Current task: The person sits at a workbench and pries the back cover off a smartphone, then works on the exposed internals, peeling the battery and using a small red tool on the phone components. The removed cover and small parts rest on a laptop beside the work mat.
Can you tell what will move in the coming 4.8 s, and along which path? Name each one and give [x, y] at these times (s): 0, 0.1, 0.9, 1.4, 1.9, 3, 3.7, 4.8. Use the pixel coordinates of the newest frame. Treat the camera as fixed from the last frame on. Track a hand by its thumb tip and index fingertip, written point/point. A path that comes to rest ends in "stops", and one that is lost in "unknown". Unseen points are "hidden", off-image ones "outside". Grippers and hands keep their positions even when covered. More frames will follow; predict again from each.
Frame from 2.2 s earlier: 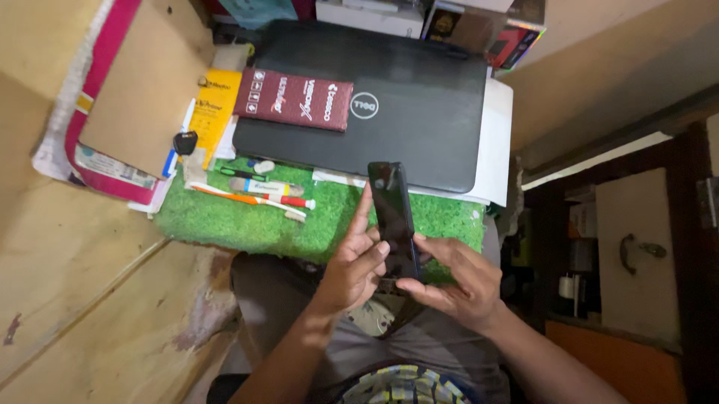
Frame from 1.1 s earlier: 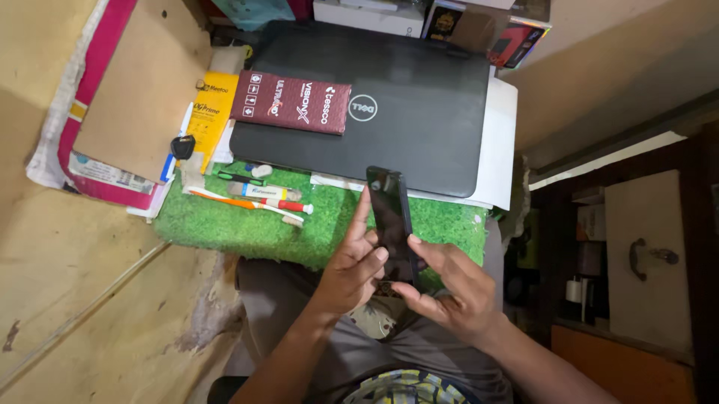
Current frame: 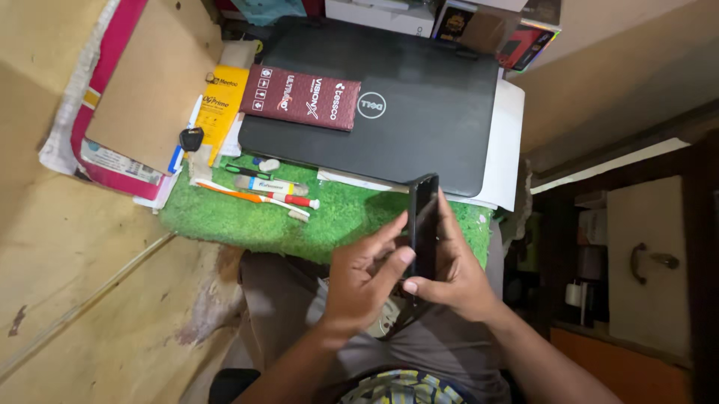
black smartphone: [424, 233] [421, 234] [427, 228] [426, 227] [426, 225] [465, 204] [442, 214] [428, 225]
small SIM card tray: hidden hidden hidden hidden hidden [395, 181] [391, 151] [391, 151]
left hand: [411, 252]/[407, 211] [403, 243]/[405, 218] [398, 219]/[405, 216] [399, 214]/[405, 213] [394, 210]/[397, 208] [380, 181]/[383, 187] [400, 185]/[403, 162] [390, 196]/[399, 180]
right hand: [408, 284]/[437, 189] [410, 287]/[430, 192] [406, 278]/[441, 182] [405, 274]/[440, 178] [398, 260]/[464, 181] [432, 238]/[500, 157] [425, 261]/[459, 167] [412, 274]/[448, 180]

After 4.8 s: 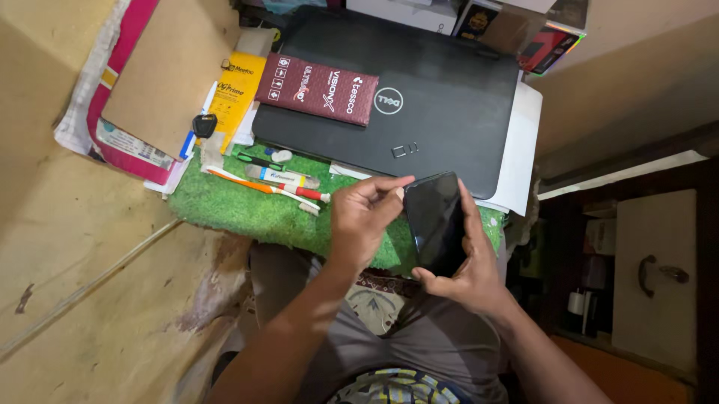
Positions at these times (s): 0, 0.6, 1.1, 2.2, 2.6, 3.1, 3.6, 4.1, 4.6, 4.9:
black smartphone: [436, 226] [431, 229] [426, 239] [446, 226] [468, 213] [465, 202] [457, 188] [450, 189] [469, 180] [455, 199]
left hand: [399, 194]/[409, 179] [390, 196]/[399, 190] [396, 203]/[407, 200] [419, 210]/[424, 162] [443, 251]/[448, 183] [433, 256]/[450, 224] [422, 252]/[427, 217] [416, 248]/[424, 217] [410, 231]/[418, 219] [402, 222]/[388, 188]
right hand: [417, 274]/[458, 181] [422, 280]/[448, 185] [424, 291]/[433, 193] [444, 231]/[467, 172] [470, 216]/[496, 163] [467, 203]/[493, 155] [459, 194]/[485, 143] [450, 195]/[477, 142] [469, 187]/[488, 158] [449, 214]/[463, 183]

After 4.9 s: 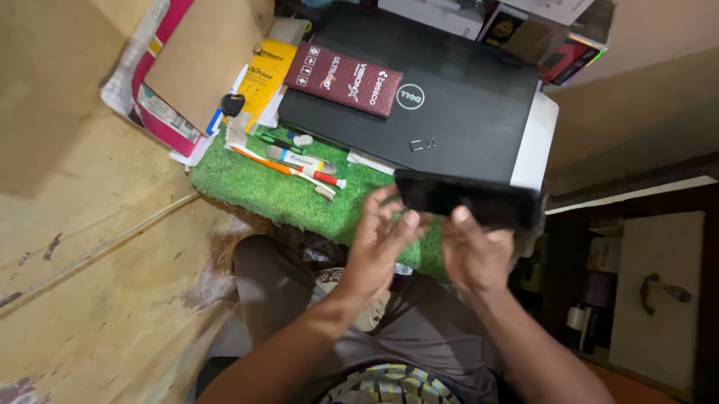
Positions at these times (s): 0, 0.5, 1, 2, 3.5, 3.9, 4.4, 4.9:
black smartphone: [465, 201] [365, 205] [376, 206] [399, 210] [410, 246] [416, 206] [387, 199] [379, 197]
left hand: [411, 218]/[399, 186] [373, 188]/[322, 148] [386, 185]/[346, 152] [431, 234]/[379, 147] [422, 285]/[437, 185] [412, 243]/[407, 159] [392, 196]/[349, 146] [378, 180]/[348, 140]
right hand: [457, 214]/[473, 186] [418, 252]/[398, 218] [421, 255]/[403, 221] [444, 239]/[440, 195] [451, 237]/[438, 211] [476, 212]/[472, 200] [435, 237]/[432, 229] [429, 249]/[417, 213]

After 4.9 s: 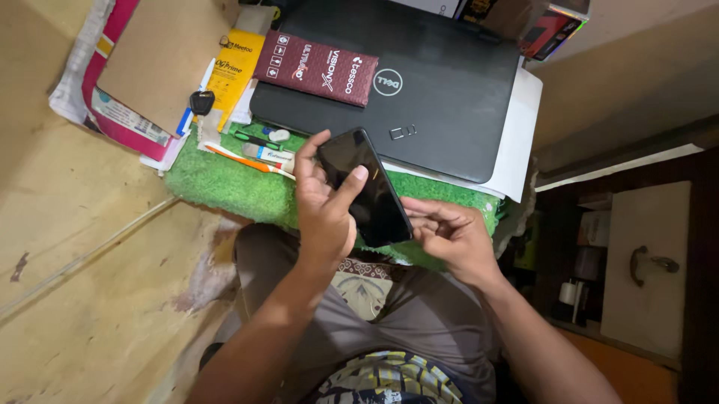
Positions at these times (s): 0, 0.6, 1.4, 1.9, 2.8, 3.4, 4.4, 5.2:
black smartphone: [365, 187] [386, 207] [409, 222] [383, 211] [442, 272] [429, 284] [425, 274] [417, 248]
left hand: [362, 171]/[329, 131] [393, 196]/[365, 137] [427, 246]/[414, 161] [389, 187]/[374, 143] [437, 238]/[469, 248] [433, 241]/[457, 240] [419, 215]/[450, 234] [407, 191]/[435, 205]
right hand: [419, 236]/[406, 200] [421, 231]/[415, 187] [450, 208]/[440, 199] [410, 291]/[432, 241] [443, 218]/[465, 210] [444, 211]/[451, 219] [429, 206]/[446, 211] [401, 235]/[449, 184]

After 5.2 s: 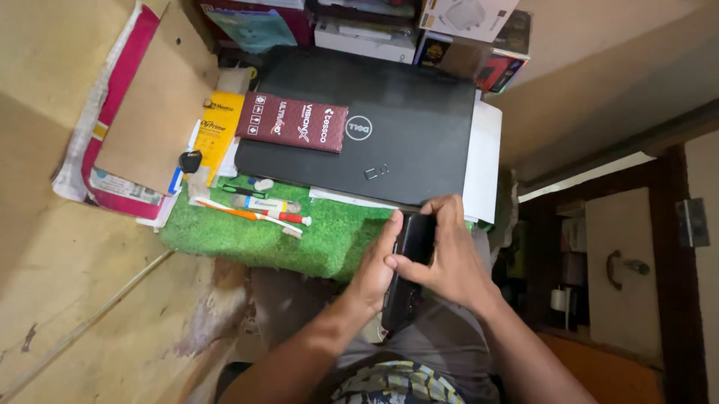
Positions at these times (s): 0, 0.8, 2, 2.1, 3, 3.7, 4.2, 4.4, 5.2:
black smartphone: [407, 273] [392, 235] [414, 230] [409, 228] [390, 226] [389, 229] [386, 231] [381, 231] [369, 237]
black phone back cover: [410, 273] [396, 235] [414, 230] [410, 228] [393, 224] [392, 227] [417, 193] [441, 174] [412, 148]
left hand: [392, 218]/[421, 228] [355, 217]/[390, 202] [382, 230]/[409, 207] [373, 227]/[407, 206] [374, 240]/[377, 206] [375, 239]/[378, 203] [362, 229]/[381, 196] [359, 232]/[376, 198] [353, 241]/[362, 213]
right hand: [388, 262]/[430, 209] [391, 279]/[410, 213] [442, 246]/[402, 224] [441, 241]/[405, 223] [388, 272]/[399, 196] [393, 273]/[403, 190] [435, 239]/[429, 180] [471, 185]/[437, 157] [440, 180]/[458, 135]

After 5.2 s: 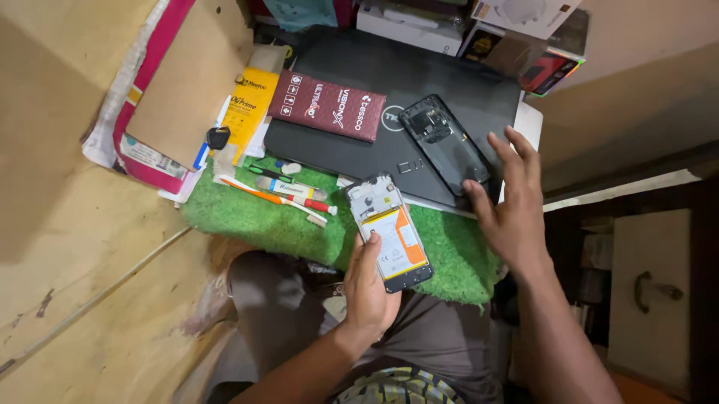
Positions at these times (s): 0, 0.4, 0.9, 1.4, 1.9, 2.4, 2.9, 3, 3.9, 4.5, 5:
black smartphone: [389, 233] [388, 220] [394, 230] [401, 251] [413, 266] [414, 269] [416, 275] [416, 276] [417, 275] [418, 277] [420, 280]
left hand: [373, 235]/[383, 208] [381, 242]/[383, 214] [386, 220]/[383, 195] [393, 235]/[382, 183] [407, 254]/[398, 195] [411, 257]/[401, 194] [413, 260]/[406, 200] [413, 260]/[406, 200] [413, 261]/[404, 204] stops
right hand: [468, 181]/[494, 136] [396, 287]/[417, 196] [392, 285]/[425, 208] [422, 256]/[441, 216] [435, 242]/[437, 226] [455, 231]/[457, 226] [457, 237]/[459, 225] [458, 234]/[457, 222] [456, 236]/[458, 228] [453, 241]/[474, 210] [436, 238]/[454, 200]

